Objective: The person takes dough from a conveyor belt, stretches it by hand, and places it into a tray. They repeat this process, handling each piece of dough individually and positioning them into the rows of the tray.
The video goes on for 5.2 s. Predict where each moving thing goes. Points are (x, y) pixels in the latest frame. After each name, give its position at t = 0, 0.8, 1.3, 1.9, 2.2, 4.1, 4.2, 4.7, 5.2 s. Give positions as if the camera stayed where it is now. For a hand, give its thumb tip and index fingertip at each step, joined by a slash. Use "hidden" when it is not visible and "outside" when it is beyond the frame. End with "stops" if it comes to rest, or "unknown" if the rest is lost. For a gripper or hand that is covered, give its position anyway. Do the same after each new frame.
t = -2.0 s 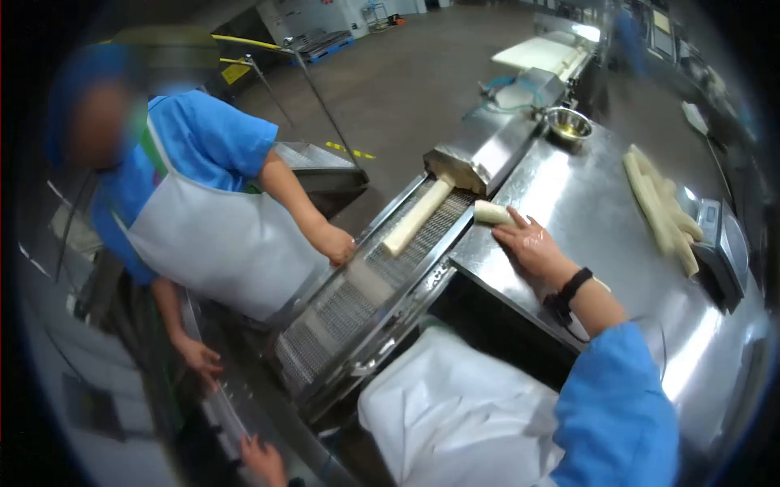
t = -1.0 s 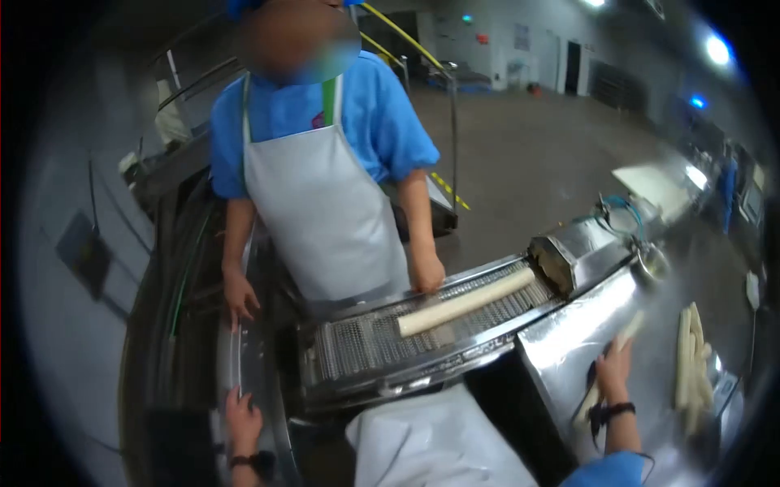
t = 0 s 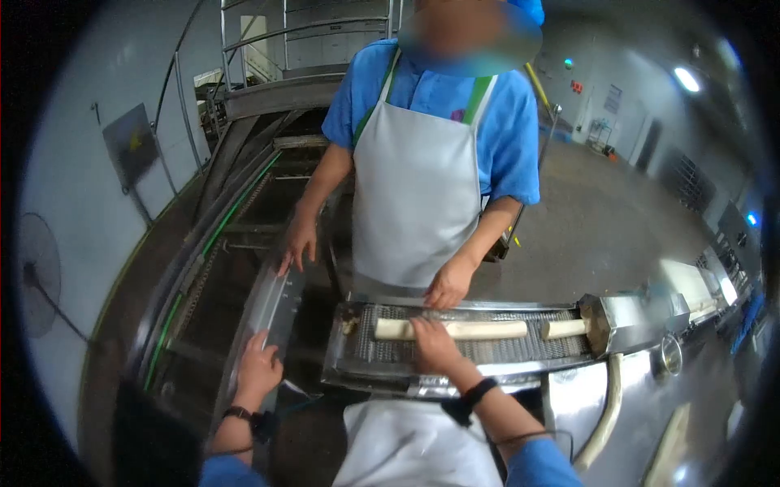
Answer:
long pale dough roll: (608, 414) (608, 414) (608, 414) (621, 406) (617, 408) (623, 413) (623, 413) (620, 425) (614, 430)
long pale dough roll: (451, 330) (582, 391) (609, 405) (610, 416) (608, 417) (609, 410) (609, 410) (607, 423) (600, 430)
right hand: (416, 347)/(413, 318) (601, 421)/(606, 420) (603, 429)/(625, 417) (610, 434)/(615, 431) (595, 451)/(623, 427) unknown

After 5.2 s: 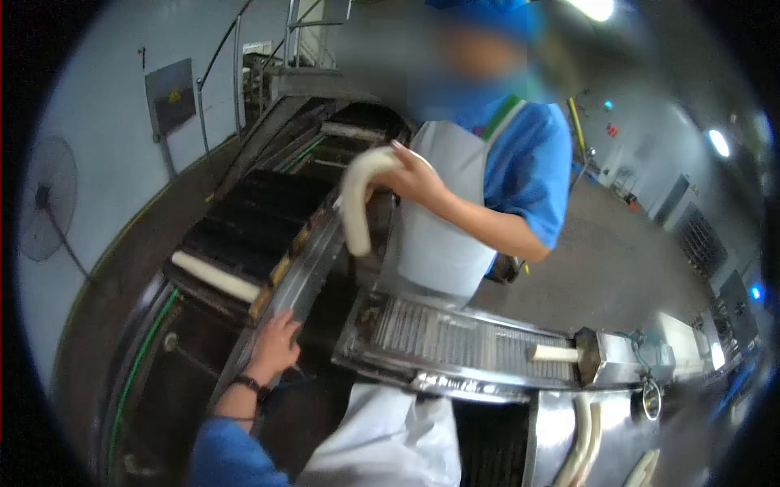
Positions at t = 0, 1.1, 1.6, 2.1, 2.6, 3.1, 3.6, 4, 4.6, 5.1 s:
long pale dough roll: (592, 448) (244, 230) (204, 285) (181, 318) (147, 352) (117, 369) (124, 351) stops
long pale dough roll: (580, 446) (231, 262) (168, 315) (151, 339) (108, 398) stops
long pale dough roll: (555, 353) (555, 353) (555, 353) (555, 353) (555, 353) (555, 353) (193, 291) (142, 300) (146, 321) (154, 312)
long pale dough roll: hidden hidden hidden (562, 338) (562, 338) (567, 339) (573, 345) (521, 338) (527, 329) (600, 403)
left hand: (294, 343)/(297, 324) (298, 322)/(301, 307) (214, 316)/(201, 290) (170, 364)/(161, 345) (174, 376)/(157, 358) (171, 394)/(147, 368) (201, 320)/(214, 294) (158, 351)/(156, 321) (144, 303)/(128, 290) (206, 282)/(196, 266)
right hand: outside/(581, 474) (367, 255)/(341, 222) (470, 352)/(465, 345) (518, 396)/(512, 398) (529, 402)/(524, 405) (540, 348)/(544, 335) (515, 358)/(523, 341) (478, 347)/(480, 334) (567, 330)/(562, 326) (576, 438)/(581, 437)

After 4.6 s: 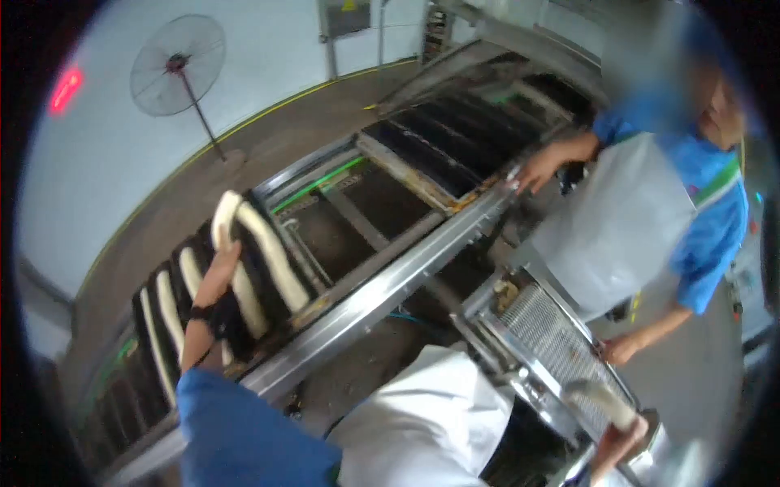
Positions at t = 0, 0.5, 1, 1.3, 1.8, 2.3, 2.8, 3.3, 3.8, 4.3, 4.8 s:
long pale dough roll: (609, 408) outside outside outside outside outside outside outside outside outside outside
long pale dough roll: hidden (645, 414) (645, 414) (624, 404) (606, 435) outside outside outside outside outside outside
left hand: (237, 246)/(223, 227) (305, 244)/(298, 223) (467, 277)/(482, 257) (467, 274)/(478, 257) (449, 283)/(458, 272) (443, 287)/(451, 276) (444, 288)/(451, 277) (443, 288)/(452, 278) (443, 285)/(451, 275) (442, 286)/(450, 275) (437, 255)/(442, 230)
right hand: (638, 424)/(638, 414) outside (590, 426)/(597, 421) (575, 389)/(587, 370) (604, 469)/(606, 468) outside outside outside outside outside outside

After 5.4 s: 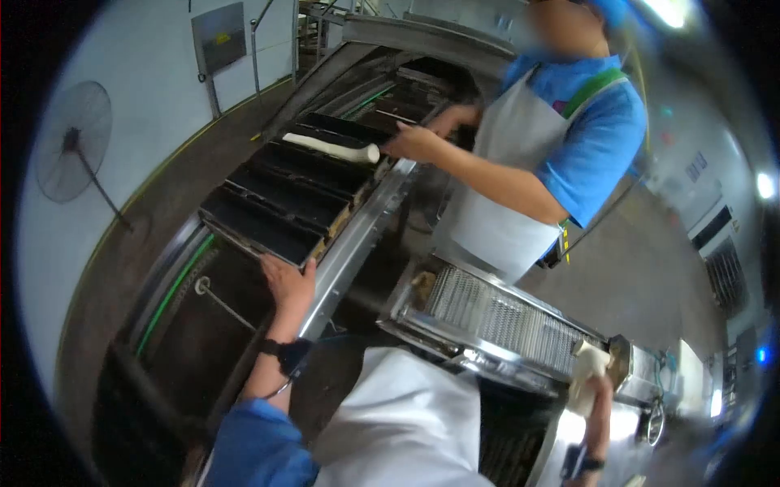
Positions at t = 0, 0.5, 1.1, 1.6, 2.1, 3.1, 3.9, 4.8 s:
long pale dough roll: (595, 371) (327, 180) (292, 186) stops
long pale dough roll: (583, 380) (297, 186) (267, 210) stops
long pale dough roll: hidden hidden hidden hidden (602, 357) (583, 365) (313, 164) (313, 164)
black slotted baking tray: (296, 189) (290, 188) (315, 176) (313, 174) (317, 169) (297, 175) (302, 176) (263, 214)
left hand: (309, 261)/(266, 255) (307, 260)/(262, 255) (313, 259)/(266, 252) (316, 260)/(265, 251) (315, 261)/(265, 250) (315, 260)/(263, 254) (309, 260)/(260, 255) (361, 266)/(371, 250)
right hand: (604, 373)/(595, 361) (510, 231)/(468, 165) (560, 387)/(578, 380) (573, 374)/(591, 372) (574, 367)/(593, 354) (568, 359)/(570, 352) (565, 324)/(569, 297) (568, 425)/(589, 419)

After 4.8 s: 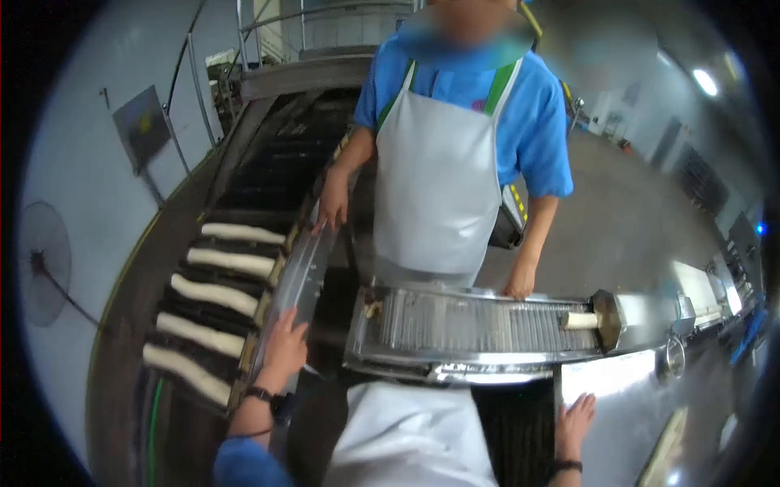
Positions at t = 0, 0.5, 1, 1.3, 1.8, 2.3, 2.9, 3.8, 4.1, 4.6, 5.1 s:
long pale dough roll: (581, 321) (575, 320) (570, 321) (588, 375) (622, 447) (600, 385) (610, 414) stops
right hand: (565, 407)/(587, 394) (548, 324)/(549, 311) (536, 339)/(539, 324) (598, 428)/(604, 422) (616, 438)/(633, 446) (583, 405)/(599, 381) (608, 431)/(612, 425) (611, 422)/(603, 413) stops

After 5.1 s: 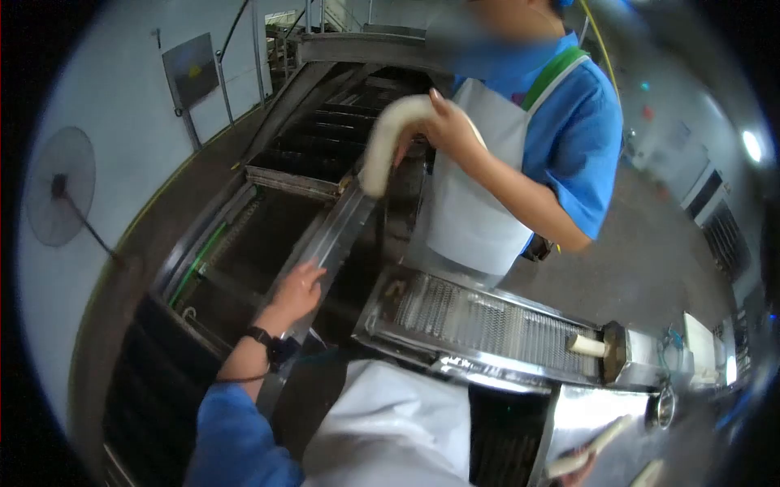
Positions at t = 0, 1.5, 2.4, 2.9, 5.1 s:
long pale dough roll: (591, 449) (264, 208) (264, 208) (264, 208) hidden
black slotted baking tray: (317, 149) (275, 196) (285, 188) (274, 192) hidden
left hand: (317, 289)/(321, 274) (291, 262)/(252, 262) (297, 261)/(255, 261) (297, 260)/(254, 261) (341, 284)/(342, 273)
right hand: (590, 459)/(582, 451) (491, 308)/(488, 293) (579, 358)/(589, 337) (569, 358)/(572, 352) (574, 454)/(595, 454)

